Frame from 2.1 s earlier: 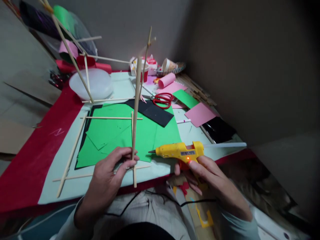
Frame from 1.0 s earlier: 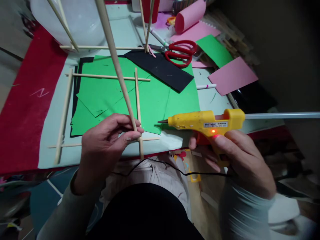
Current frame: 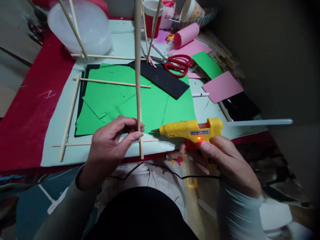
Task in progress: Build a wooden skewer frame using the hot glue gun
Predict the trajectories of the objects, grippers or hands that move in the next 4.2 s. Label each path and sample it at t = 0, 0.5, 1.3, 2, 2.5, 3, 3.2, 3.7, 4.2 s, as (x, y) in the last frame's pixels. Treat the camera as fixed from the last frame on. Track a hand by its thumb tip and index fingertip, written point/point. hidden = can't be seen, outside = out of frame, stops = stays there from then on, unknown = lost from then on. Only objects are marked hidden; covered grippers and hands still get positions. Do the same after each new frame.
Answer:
yellow hot glue gun: (195, 131) (184, 137) (178, 162) (169, 169) (181, 161) (186, 134) (185, 132) (194, 125) (187, 125)
square wooden skewer frame: (105, 112) (104, 113) (99, 114) (98, 114) (99, 114) (102, 114) (103, 113) (101, 108) (103, 112)
long wooden skewer: (138, 67) (137, 74) (143, 80) (150, 81) (147, 82) (144, 84) (140, 82) (133, 50) (126, 44)
right hand: (196, 141)/(193, 156) (184, 147)/(181, 163) (176, 178)/(158, 157) (165, 186)/(157, 156) (177, 179)/(165, 160) (183, 147)/(190, 164) (183, 142)/(184, 159) (198, 134)/(190, 149) (191, 133)/(184, 149)

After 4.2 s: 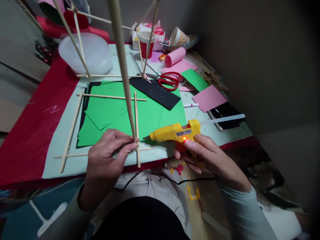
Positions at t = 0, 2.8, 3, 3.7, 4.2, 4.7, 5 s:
yellow hot glue gun: (179, 133) (150, 119) (149, 121) (144, 127) (139, 135) (160, 129) (160, 136)
long wooden skewer: (125, 73) (169, 122) (169, 122) (198, 94) (192, 84) (130, 96) (120, 100)
left hand: (134, 141)/(138, 143) (124, 156)/(125, 149) (123, 155)/(128, 146) (151, 124)/(147, 103) (165, 125)/(165, 123) (141, 127)/(137, 129) (138, 131)/(131, 135)
right hand: (182, 141)/(178, 156) (154, 124)/(161, 125) (164, 122)/(153, 122) unknown

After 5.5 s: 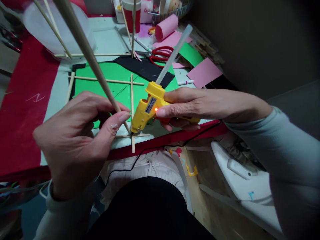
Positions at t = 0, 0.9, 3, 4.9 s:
yellow hot glue gun: (151, 107) (142, 109) (133, 92) (185, 88)
square wooden skewer frame: (100, 108) (94, 105) (96, 108) (94, 113)
long wooden skewer: (95, 67) (1, 63) (36, 137) (93, 124)
left hand: (120, 106)/(122, 114) (92, 118)/(93, 118) (99, 136)/(108, 135) (111, 138)/(114, 135)
right hand: (151, 116)/(168, 124) (142, 116)/(151, 134) (134, 96)/(152, 116) (191, 91)/(194, 93)

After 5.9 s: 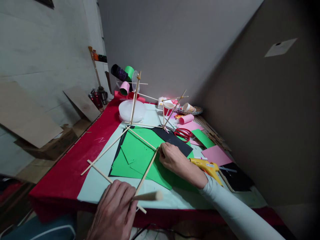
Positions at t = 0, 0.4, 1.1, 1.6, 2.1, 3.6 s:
square wooden skewer frame: (126, 160) (128, 157) (134, 148) (135, 149) (121, 158) (149, 154)
long wooden skewer: (145, 197) (103, 226) (109, 149) (98, 205) (56, 198) (144, 136)
left hand: (132, 195)/(138, 196) (122, 200)/(126, 193) (126, 172)/(124, 169) (120, 173)/(123, 174) (89, 185)/(97, 185) (109, 162)/(114, 154)
right hand: (165, 154)/(161, 156) (169, 170)/(168, 173) (165, 186)/(166, 188) (161, 163)/(159, 162) (153, 173)/(149, 173) (137, 137)/(139, 146)

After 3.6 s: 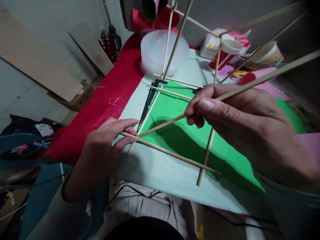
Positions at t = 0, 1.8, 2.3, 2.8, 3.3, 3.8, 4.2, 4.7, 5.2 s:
square wooden skewer frame: (179, 125) (170, 121) (172, 121) (173, 120) (173, 120) (180, 120) (183, 120) (181, 118) (179, 119)
long wooden skewer: (220, 99) (223, 112) (214, 108) (224, 110) (245, 125) (234, 113) (220, 118) (220, 118) (227, 116)
left hand: (132, 133)/(137, 123) (138, 140)/(150, 122) unknown
right hand: (195, 100)/(197, 122) (218, 106)/(205, 122) (206, 101)/(198, 147) (244, 135)/(223, 124) (222, 125)/(211, 134) (242, 110)/(231, 107) (242, 108)/(228, 108) (236, 109)/(226, 110) (235, 114)/(224, 113)

